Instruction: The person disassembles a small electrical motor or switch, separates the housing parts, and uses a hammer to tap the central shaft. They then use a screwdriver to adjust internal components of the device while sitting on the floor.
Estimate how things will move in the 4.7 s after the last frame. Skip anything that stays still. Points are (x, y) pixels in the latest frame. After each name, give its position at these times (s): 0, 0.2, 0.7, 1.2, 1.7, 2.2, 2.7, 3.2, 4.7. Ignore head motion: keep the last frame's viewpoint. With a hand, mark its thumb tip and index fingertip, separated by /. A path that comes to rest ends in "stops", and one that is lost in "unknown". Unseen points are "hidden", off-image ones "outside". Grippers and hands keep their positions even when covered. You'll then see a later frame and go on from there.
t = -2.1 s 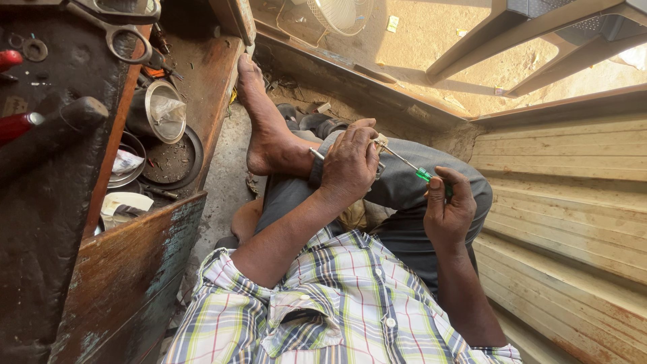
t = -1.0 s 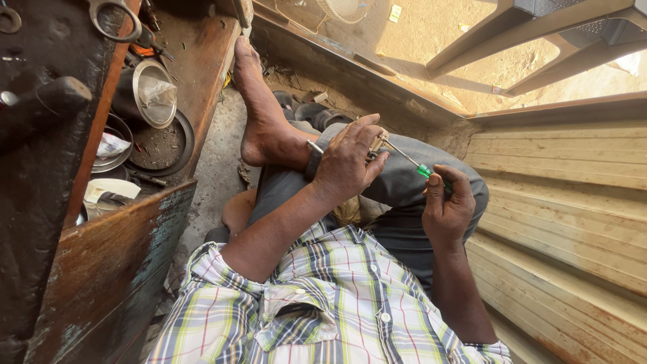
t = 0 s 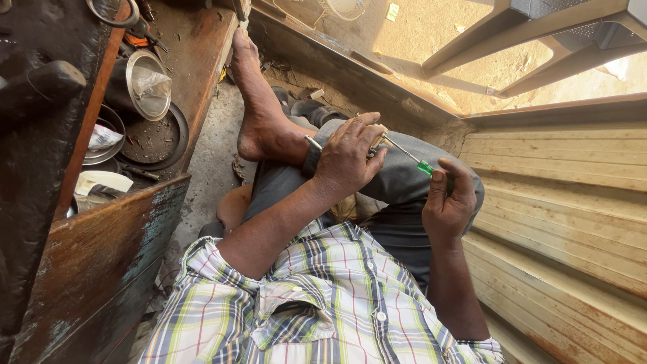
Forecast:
right hand: (436, 172)/(441, 164) (430, 177)/(444, 166) (438, 173)/(444, 165) (430, 176)/(449, 160) (436, 171)/(447, 160) (438, 169)/(457, 156) (434, 174)/(456, 156) (431, 175)/(460, 156) (426, 176)/(454, 154)

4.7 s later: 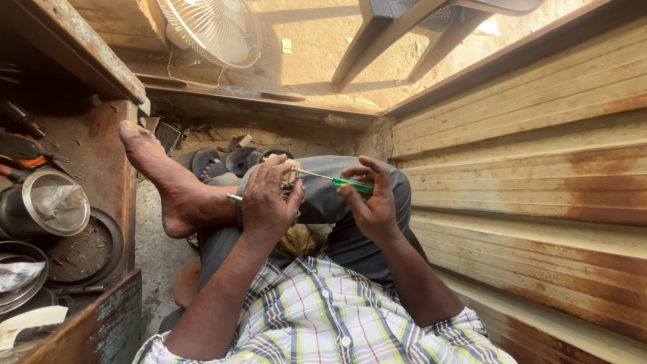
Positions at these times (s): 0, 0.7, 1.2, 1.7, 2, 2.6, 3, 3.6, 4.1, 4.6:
green-handled screwdriver: (335, 181) (334, 182) (333, 182) (341, 189) (307, 183) outside outside outside hidden hidden
small electric motor with cream plastic housing and metal shaft: (282, 179) (282, 181) (281, 188) (255, 206) (164, 291) outside outside outside outside outside
left hand: (300, 181)/(289, 166) (301, 184)/(288, 168) (305, 208)/(284, 162) (289, 217)/(252, 182) (218, 288)/(132, 272) outside outside outside outside outside
right hand: (344, 191)/(360, 162) (344, 185)/(358, 162) (346, 185)/(349, 172) (359, 191)/(359, 179) (329, 184)/(322, 182) outside unknown

